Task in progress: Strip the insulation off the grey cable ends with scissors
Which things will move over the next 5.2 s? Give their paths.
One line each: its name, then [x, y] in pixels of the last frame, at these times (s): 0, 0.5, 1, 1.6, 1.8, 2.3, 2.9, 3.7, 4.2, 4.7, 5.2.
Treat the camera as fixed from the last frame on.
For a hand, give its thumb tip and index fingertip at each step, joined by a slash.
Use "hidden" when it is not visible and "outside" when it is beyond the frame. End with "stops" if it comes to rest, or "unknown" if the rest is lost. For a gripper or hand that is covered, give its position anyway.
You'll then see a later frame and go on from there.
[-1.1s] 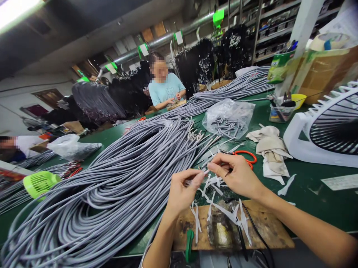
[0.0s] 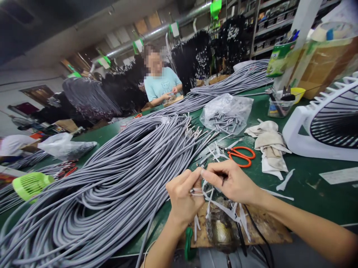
orange-handled scissors: [237, 155] [237, 155] [237, 155] [237, 155] [237, 155] [237, 155] [237, 155] [237, 155] [237, 155] [224, 156] [215, 156]
grey cable: [200, 173] [198, 168] [198, 170] [201, 171] [204, 170] [209, 174] [198, 167] [200, 171] [194, 167] [183, 159] [171, 168]
thin dark pick tool: [220, 175] [214, 160] [209, 165] [214, 157] [220, 168] [224, 165] [230, 145] hidden hidden hidden hidden
left hand: [200, 176]/[204, 172] [195, 174]/[198, 165] [195, 175]/[199, 167] [206, 176]/[211, 178] [204, 176]/[208, 174] [210, 179]/[214, 180] [197, 171]/[206, 173] [201, 172]/[208, 173] [193, 162]/[199, 167] [185, 164]/[185, 154] [173, 173]/[173, 177]
right hand: [201, 173]/[219, 185] [210, 163]/[212, 161] [212, 166]/[212, 166] [211, 162]/[207, 158] [212, 166]/[209, 169] [211, 163]/[212, 169] [216, 152]/[219, 158] [210, 169]/[206, 172] [203, 174]/[205, 181] [224, 161]/[227, 161] [213, 158]/[216, 157]

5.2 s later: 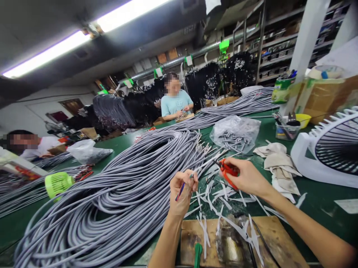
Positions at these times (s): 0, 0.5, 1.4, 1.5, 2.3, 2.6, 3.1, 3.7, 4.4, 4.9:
orange-handled scissors: [227, 170] [224, 189] [231, 171] [231, 172] [229, 182] [221, 190] [227, 175] [258, 174] stops
grey cable: [189, 177] [200, 181] [212, 177] [212, 177] [198, 176] [201, 180] [198, 178] hidden hidden hidden
grey cable: hidden hidden hidden hidden hidden hidden hidden hidden [151, 246] [204, 228]
left hand: [192, 181]/[189, 185] [204, 187]/[205, 197] [213, 177]/[215, 172] [213, 179]/[214, 174] [202, 179]/[199, 177] [203, 185]/[205, 191] [200, 172]/[198, 171] outside [146, 262]/[147, 258] [187, 238]/[190, 231]
right hand: [224, 173]/[226, 172] [212, 192]/[221, 192] [221, 177]/[223, 175] [221, 177]/[223, 175] [215, 180]/[223, 179] [215, 185]/[220, 186] [221, 171]/[229, 178] [235, 188]/[232, 186] [231, 172]/[234, 176] [224, 192]/[213, 190]

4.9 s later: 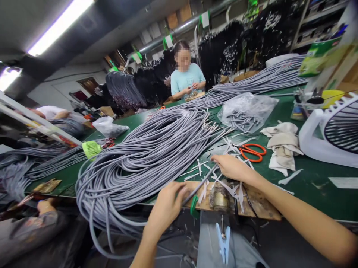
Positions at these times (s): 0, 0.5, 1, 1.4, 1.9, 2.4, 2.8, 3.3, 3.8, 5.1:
grey cable: [200, 185] [209, 151] [216, 140] [216, 141] [216, 143] [214, 146] [217, 146] [212, 144] [210, 144] [209, 148]
thin dark pick tool: hidden hidden hidden [242, 127] [246, 128] [226, 150] [243, 132] [232, 139] [226, 141] [218, 148]
left hand: [186, 188]/[189, 185] [206, 157]/[208, 156] [216, 153]/[216, 134] [215, 145]/[217, 144] [209, 143]/[220, 140] [219, 150]/[217, 136] [218, 149]/[222, 148] [213, 146]/[217, 140] [212, 146]/[214, 140] [211, 149]/[214, 148]
right hand: [222, 162]/[213, 161] [225, 142]/[229, 148] [225, 133]/[227, 143] [235, 126]/[230, 133] [235, 125]/[231, 132] [219, 147]/[227, 157] [225, 133]/[226, 139] [223, 138]/[224, 135] [221, 145]/[220, 147] [216, 150]/[215, 152]

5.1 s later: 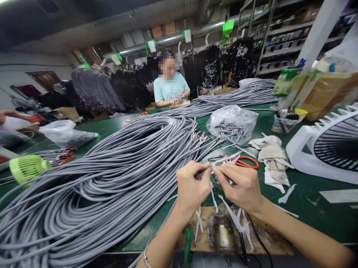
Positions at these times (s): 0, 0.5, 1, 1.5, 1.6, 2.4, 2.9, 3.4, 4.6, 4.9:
thin dark pick tool: [218, 167] [224, 158] [222, 164] [221, 166] [221, 166] [218, 162] [227, 169] [221, 171] [227, 168] [234, 171]
left hand: [210, 169]/[213, 167] [207, 166]/[208, 163] [207, 169]/[209, 164] [209, 170]/[212, 165] [209, 170]/[212, 165] [208, 164]/[208, 163] [211, 169]/[211, 166] [211, 171]/[213, 168] [212, 168]/[216, 166] [214, 168]/[219, 173]
right hand: [217, 170]/[214, 172] [224, 165]/[221, 165] [222, 167]/[220, 168] [221, 168]/[218, 170] [221, 168]/[218, 171] [219, 166]/[218, 172] [217, 165]/[218, 173] [217, 172]/[215, 174] [221, 166]/[217, 170] [219, 166]/[219, 175]

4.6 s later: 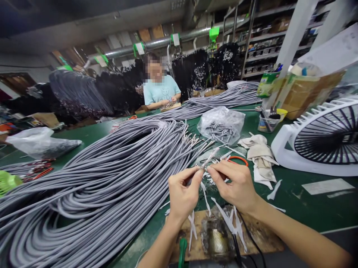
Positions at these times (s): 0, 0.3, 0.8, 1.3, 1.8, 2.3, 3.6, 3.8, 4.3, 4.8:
grey cable: [202, 169] [203, 172] [193, 164] [202, 170] [198, 167] [202, 169] [191, 163] [197, 165] [192, 168] [199, 167]
thin dark pick tool: [217, 171] [223, 174] [222, 173] [220, 173] [213, 164] [216, 167] [209, 161] [212, 165] stops
left hand: [203, 172]/[206, 169] [204, 172]/[210, 176] [193, 164]/[198, 168] [204, 173]/[208, 172] [201, 168]/[204, 173] [203, 170]/[206, 178] [195, 163]/[200, 169] [200, 167]/[202, 169] [197, 168]/[198, 166] [199, 168]/[201, 171]
right hand: [210, 169]/[208, 173] [209, 170]/[209, 178] [208, 189]/[205, 192] [210, 170]/[209, 176] [213, 168]/[212, 176] [212, 169]/[211, 174] [211, 165]/[209, 170] [209, 169]/[206, 172] [205, 208]/[200, 210] [212, 166]/[209, 166]

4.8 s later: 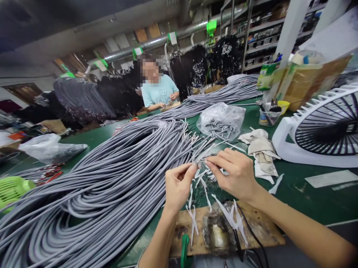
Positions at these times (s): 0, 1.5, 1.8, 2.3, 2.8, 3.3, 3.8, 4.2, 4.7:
grey cable: [197, 165] [185, 166] [188, 161] [190, 164] [194, 163] [198, 164] [197, 164] [201, 164] [201, 164]
thin dark pick tool: [211, 163] hidden [216, 162] [217, 189] [213, 168] [214, 170] [214, 171] [217, 171] [221, 162]
left hand: [196, 166]/[200, 169] [188, 165]/[191, 162] [189, 163]/[190, 158] [189, 163]/[191, 161] [194, 163]/[200, 167] [199, 165]/[202, 169] [197, 165]/[200, 168] [204, 169]/[203, 166] [206, 170]/[207, 161]
right hand: [209, 163]/[207, 163] [198, 205]/[196, 208] [199, 169]/[206, 161] [199, 205]/[197, 206] [205, 166]/[202, 172] [205, 166]/[204, 175] [204, 167]/[206, 177] [205, 165]/[209, 178] [210, 157]/[211, 170]

